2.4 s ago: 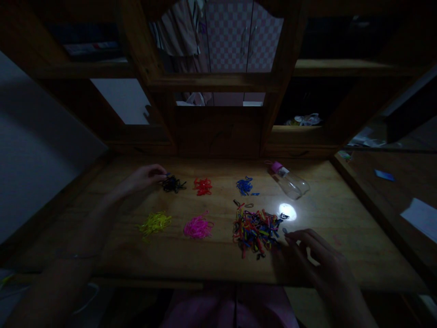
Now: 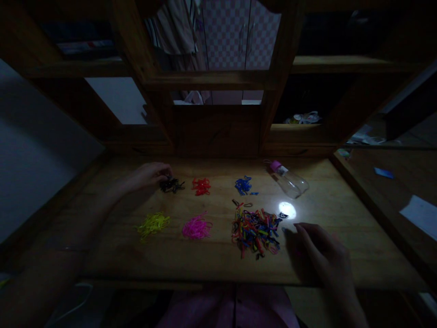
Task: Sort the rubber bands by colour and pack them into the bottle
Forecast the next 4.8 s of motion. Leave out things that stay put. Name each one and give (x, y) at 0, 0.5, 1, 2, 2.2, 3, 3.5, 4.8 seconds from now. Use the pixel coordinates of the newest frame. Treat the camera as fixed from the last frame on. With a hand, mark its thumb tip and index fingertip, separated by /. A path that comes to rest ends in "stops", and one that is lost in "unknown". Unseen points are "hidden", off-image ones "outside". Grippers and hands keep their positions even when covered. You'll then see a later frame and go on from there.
black rubber band: (236, 202) (236, 202) (236, 202) (238, 201) (237, 202) (193, 190) (170, 183) hidden
left hand: (168, 179)/(172, 178) (168, 179)/(170, 179) (167, 184)/(169, 178) (239, 204)/(242, 203) (236, 201)/(234, 202) (247, 191)/(248, 193) (170, 181)/(166, 180) (259, 218)/(257, 218)
right hand: (300, 232)/(297, 231) (300, 232)/(297, 231) (301, 233)/(298, 231) (307, 229)/(303, 229) stops

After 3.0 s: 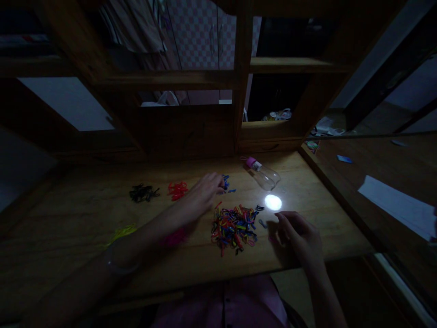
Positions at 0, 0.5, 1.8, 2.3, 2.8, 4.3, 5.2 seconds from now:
black rubber band: (170, 195) (143, 191) hidden hidden hidden hidden hidden
left hand: (222, 190)/(223, 191) (142, 189)/(137, 188) (237, 215)/(235, 214) (233, 209)/(235, 209) (234, 211)/(233, 211) (232, 212)/(235, 207) (242, 213)/(242, 214)

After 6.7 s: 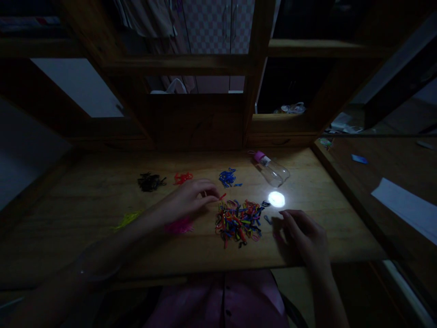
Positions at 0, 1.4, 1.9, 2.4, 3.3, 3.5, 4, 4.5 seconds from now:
bunch of red rubber bands: hidden hidden hidden hidden hidden (223, 242) (222, 241) (223, 231)
right hand: (285, 216)/(282, 216) (285, 216)/(282, 217) (285, 217)/(281, 217) (288, 216)/(285, 216) (278, 225)/(274, 223) (256, 240)/(250, 238) (248, 238)/(245, 238) (242, 223)/(238, 219)

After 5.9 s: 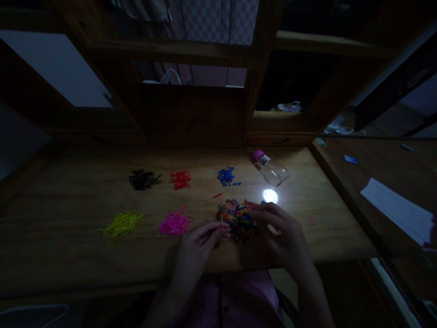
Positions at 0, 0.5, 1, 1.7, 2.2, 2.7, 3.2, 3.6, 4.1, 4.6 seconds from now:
bunch of red rubber bands: (225, 229) (219, 233) (220, 233) (227, 230) (232, 228) (232, 232) (229, 233) (171, 218) (172, 182) hidden
black rubber band: hidden hidden hidden hidden hidden hidden (250, 225) (275, 201) (247, 205) (249, 206)
left hand: (226, 229)/(228, 228) (216, 230)/(219, 231) (218, 230)/(220, 230) (234, 232)/(238, 219) (224, 228)/(234, 221) (229, 230)/(236, 222) (221, 228)/(230, 224) (164, 211)/(166, 206) (163, 174)/(177, 169) (217, 195)/(218, 198)
right hand: (258, 222)/(245, 217) (254, 207)/(241, 205) (254, 205)/(251, 205) (236, 232)/(228, 231) (247, 230)/(239, 221) (243, 233)/(242, 233) (255, 224)/(258, 227) (276, 208)/(278, 213) (253, 209)/(253, 211) (255, 211)/(256, 214)

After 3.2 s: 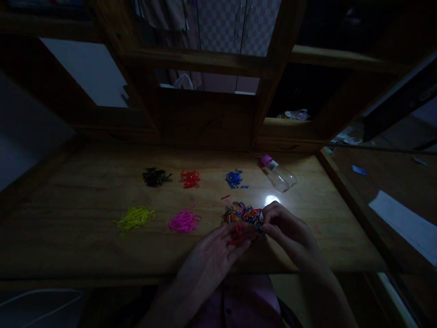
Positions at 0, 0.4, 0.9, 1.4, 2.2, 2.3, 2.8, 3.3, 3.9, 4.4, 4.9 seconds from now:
red rubber band: (225, 197) (225, 197) (225, 197) (227, 196) (191, 195) (191, 195) (191, 195) (191, 195) (191, 195) (192, 194) hidden
bunch of red rubber bands: (238, 234) (182, 216) (185, 181) hidden hidden hidden hidden hidden hidden hidden hidden
black rubber band: (259, 228) (284, 206) (256, 208) (258, 210) (249, 207) (245, 202) (164, 173) hidden hidden hidden hidden
left hand: (230, 228)/(240, 225) (176, 209)/(179, 203) (178, 173)/(190, 169) (226, 197)/(227, 200) (177, 177)/(180, 175) (163, 175)/(166, 171) (160, 199)/(164, 196) (168, 189)/(176, 178) (169, 196)/(174, 194) (190, 202)/(192, 201) (220, 235)/(237, 225)
right hand: (265, 226)/(268, 230) (286, 213)/(287, 218) (262, 213)/(262, 215) (264, 215)/(264, 217) (255, 209)/(255, 212) (251, 204)/(250, 206) (167, 174)/(167, 172) (228, 173)/(223, 171) (270, 175)/(267, 171) (279, 174)/(275, 173) (277, 177)/(273, 175)

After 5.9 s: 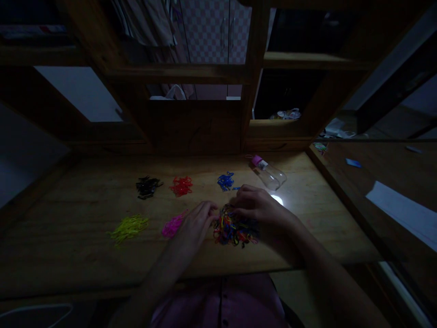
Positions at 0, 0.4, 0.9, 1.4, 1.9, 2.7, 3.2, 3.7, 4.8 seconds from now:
yellow rubber band: hidden hidden (233, 210) (232, 212) (232, 214) (234, 213) (239, 209) (244, 201) (247, 187)
pink rubber band: hidden hidden (221, 217) (225, 214) (227, 214) (227, 218) (181, 216) hidden hidden
left hand: (215, 214)/(219, 212) (217, 222)/(223, 220) (218, 220)/(224, 217) (224, 217)/(225, 216) (228, 215)/(228, 209) (232, 219)/(227, 216) (174, 222)/(183, 218) (218, 217)/(226, 216) (215, 215)/(218, 217)
right hand: (239, 209)/(236, 207) (234, 216)/(235, 210) (236, 211)/(237, 209) (234, 214)/(234, 213) (234, 214)/(233, 213) (236, 214)/(232, 214) (239, 209)/(239, 207) (242, 201)/(243, 200) (248, 188)/(246, 191)

